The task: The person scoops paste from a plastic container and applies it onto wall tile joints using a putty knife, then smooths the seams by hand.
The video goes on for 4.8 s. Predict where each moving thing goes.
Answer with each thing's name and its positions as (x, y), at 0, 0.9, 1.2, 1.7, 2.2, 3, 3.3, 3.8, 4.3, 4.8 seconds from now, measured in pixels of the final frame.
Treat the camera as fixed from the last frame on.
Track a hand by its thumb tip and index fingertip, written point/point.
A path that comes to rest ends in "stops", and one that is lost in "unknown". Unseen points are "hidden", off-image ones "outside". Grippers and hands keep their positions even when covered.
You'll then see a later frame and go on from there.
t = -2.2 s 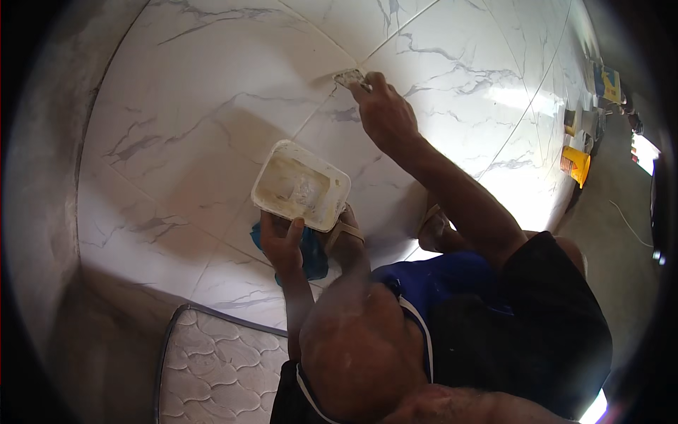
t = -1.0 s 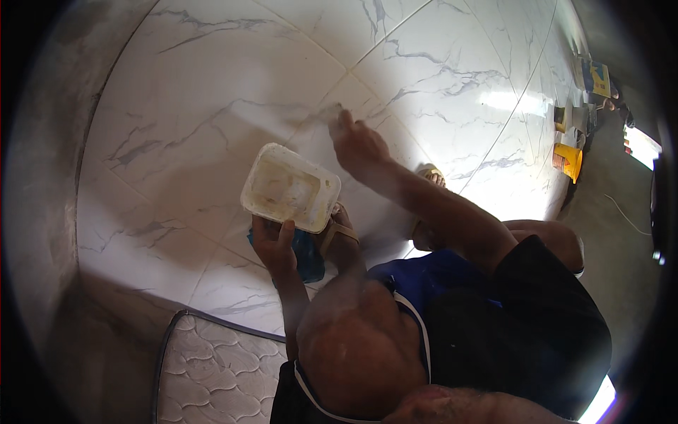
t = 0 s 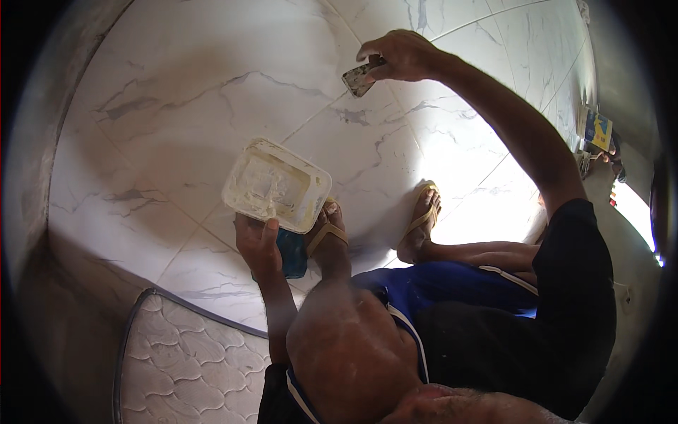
white plastic paste container: (276, 185) (285, 185) (285, 187) (283, 186) (277, 181) (273, 164) (271, 169) (275, 175) (283, 174) (267, 196)
metal putty knife: (362, 76) (347, 62) (352, 69) (364, 66) (375, 96) (323, 145) (302, 164) (292, 198) (300, 200) (361, 117)
left hand: (274, 218)/(249, 194) (280, 219)/(255, 196) (283, 221)/(257, 198) (280, 219)/(256, 197) (277, 215)/(252, 191) (279, 201)/(250, 180) (284, 204)/(253, 181) (292, 212)/(255, 186) (300, 214)/(263, 181) (272, 226)/(247, 203)
right hand: (370, 76)/(369, 64) (355, 52)/(353, 54) (362, 63)/(355, 61) (370, 68)/(367, 60) (380, 111)/(378, 90) (337, 156)/(335, 138) (321, 176)/(317, 168) (314, 202)/(304, 195) (327, 201)/(309, 188) (379, 134)/(365, 123)

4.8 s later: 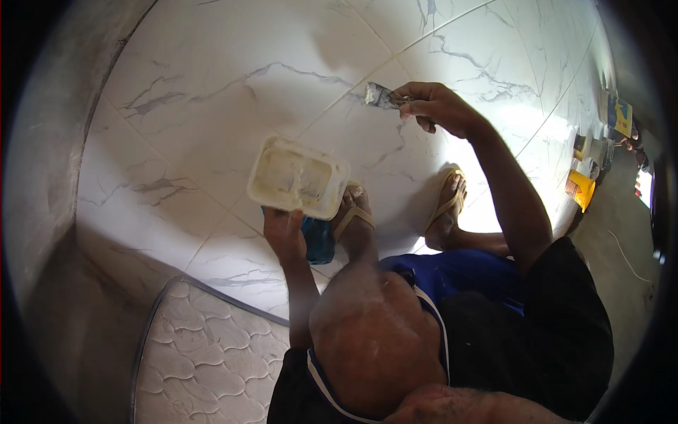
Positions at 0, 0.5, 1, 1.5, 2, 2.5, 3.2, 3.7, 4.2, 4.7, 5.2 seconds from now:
white plastic paste container: (299, 178) (299, 186) (300, 182) (298, 180) (297, 177) (298, 172) (294, 174) (293, 171) (287, 168) (300, 168) (305, 174)
metal putty knife: (386, 98) (370, 87) (373, 86) (374, 91) (373, 86) (375, 91) (364, 115) (359, 146) (328, 143) (309, 187) (328, 176)
left hand: (304, 206)/(279, 186) (294, 216)/(280, 192) (294, 212)/(279, 188) (293, 211)/(278, 187) (293, 208)/(278, 183) (294, 204)/(279, 178) (292, 206)/(277, 183) (290, 202)/(274, 177) (296, 196)/(270, 177) (313, 202)/(282, 179) (315, 209)/(283, 185)
right hand: (403, 112)/(390, 104) (384, 113)/(374, 92) (383, 110)/(375, 88) (385, 114)/(376, 97) (384, 114)/(375, 94) (388, 116)/(378, 98) (371, 139)/(362, 116) (372, 159)/(361, 142) (344, 143)/(341, 131) (332, 188)/(331, 184) (350, 164)/(343, 168)

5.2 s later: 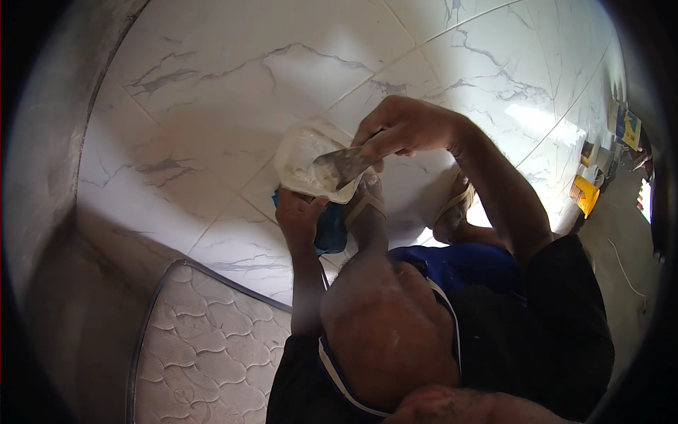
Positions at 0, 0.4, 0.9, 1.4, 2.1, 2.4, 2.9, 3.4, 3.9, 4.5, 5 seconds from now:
white plastic paste container: (318, 159) (302, 165) (302, 160) (308, 162) (306, 156) (306, 157) (304, 155) (306, 153) (307, 154) (299, 152) (311, 153)
metal putty knife: (347, 163) (393, 87) (377, 91) (381, 105) (383, 82) (382, 114) (381, 87) (380, 103) (371, 113) (338, 151) (316, 176)
left hand: (327, 196)/(294, 170) (305, 195)/(283, 172) (307, 192)/(285, 171) (310, 193)/(289, 170) (308, 189)/(287, 165) (308, 190)/(287, 166) (307, 189)/(286, 164) (309, 185)/(286, 161) (308, 187)/(286, 163) (307, 185)/(275, 161) (320, 190)/(288, 165)
right hand: (372, 153)/(362, 156) (406, 100)/(398, 84) (386, 121)/(381, 101) (390, 122)/(385, 106) (392, 113)/(382, 87) (392, 130)/(382, 106) (389, 118)/(380, 91) (390, 130)/(380, 103) (383, 130)/(373, 105) (355, 159)/(349, 145) (337, 176)/(341, 176)

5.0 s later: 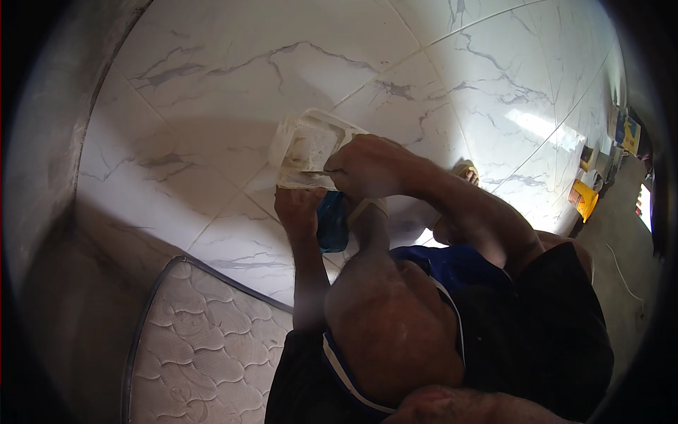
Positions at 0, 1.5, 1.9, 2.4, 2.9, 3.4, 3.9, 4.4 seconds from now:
white plastic paste container: (316, 151) (304, 179) (303, 179) (304, 178) (306, 176) (298, 174) (295, 172) (275, 200)
metal putty knife: (321, 173) (367, 92) (361, 99) (374, 90) (370, 107) (359, 125) (381, 101) (341, 110)
left hand: (324, 188)/(293, 163) (301, 209)/(286, 185) (301, 209)/(286, 185) (302, 209)/(289, 182) (301, 209)/(287, 181) (294, 206)/(281, 180) (291, 207)/(278, 180) (281, 231)/(263, 205)
right hand: (342, 173)/(345, 174) (377, 121)/(369, 98) (373, 132)/(365, 107) (383, 123)/(375, 97) (382, 132)/(373, 108) (368, 146)/(363, 127) (390, 123)/(386, 109) (354, 138)/(347, 111)

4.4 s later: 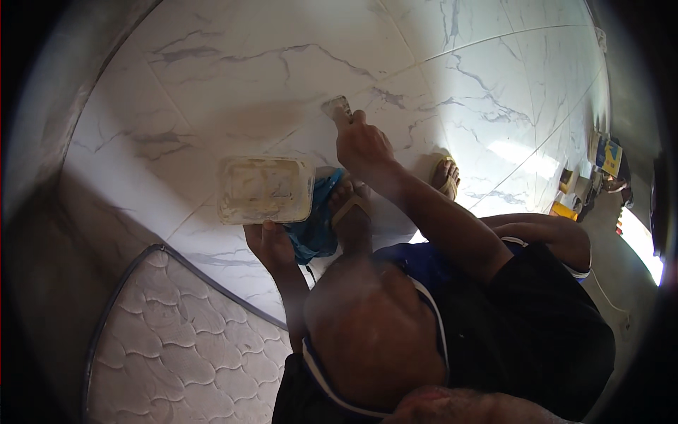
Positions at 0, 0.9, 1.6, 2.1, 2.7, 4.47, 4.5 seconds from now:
white plastic paste container: (266, 190) (266, 169) (272, 171) (263, 174) (278, 170) (266, 196) (266, 196)
metal putty knife: (339, 111) (348, 121) (344, 146) (343, 152) (286, 181) (333, 152) (333, 151)
left hand: (270, 220)/(252, 196) (269, 202)/(253, 178) (272, 202)/(256, 179) (268, 206)/(250, 184) (287, 201)/(258, 180) (263, 223)/(252, 200) (263, 223)/(252, 200)
right hand: (348, 138)/(344, 114) (358, 144)/(351, 119) (355, 161)/(348, 138) (346, 176)/(347, 150) (303, 183)/(309, 184) (341, 172)/(334, 145) (342, 174)/(334, 147)

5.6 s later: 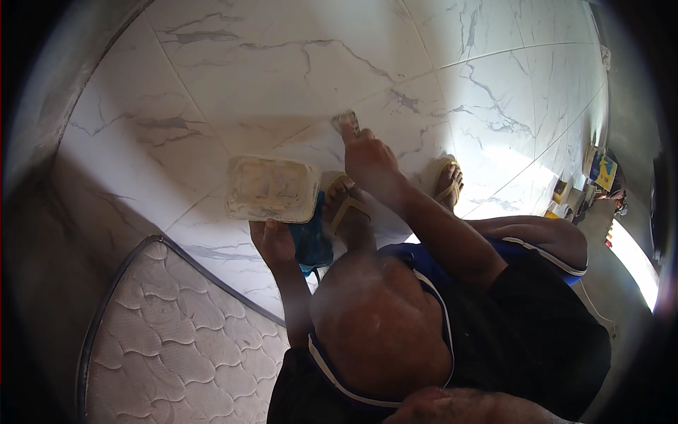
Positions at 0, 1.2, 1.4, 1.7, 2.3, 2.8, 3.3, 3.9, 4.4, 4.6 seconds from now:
white plastic paste container: (273, 190) (257, 195) (258, 194) (254, 194) (259, 192) (256, 185) (278, 180) (259, 202) (261, 208) (262, 215)
metal putty knife: (347, 125) (326, 162) (314, 134) (316, 146) (321, 156) (311, 147) (283, 193) (300, 176) (303, 142) (299, 146)
left hand: (270, 219)/(255, 195) (257, 225)/(242, 200) (258, 224)/(244, 200) (256, 225)/(241, 202) (259, 221)/(244, 198) (267, 210)/(241, 191) (286, 210)/(255, 189) (266, 224)/(245, 204) (264, 231)/(248, 211) (266, 239)/(249, 217)
right hand: (354, 156)/(351, 125) (335, 193)/(326, 156) (328, 171)/(321, 136) (329, 178)/(322, 148) (330, 179)/(322, 146) (335, 179)/(328, 148) (304, 200)/(298, 196) (327, 174)/(313, 177) (319, 159)/(309, 143) (311, 173)/(302, 147)

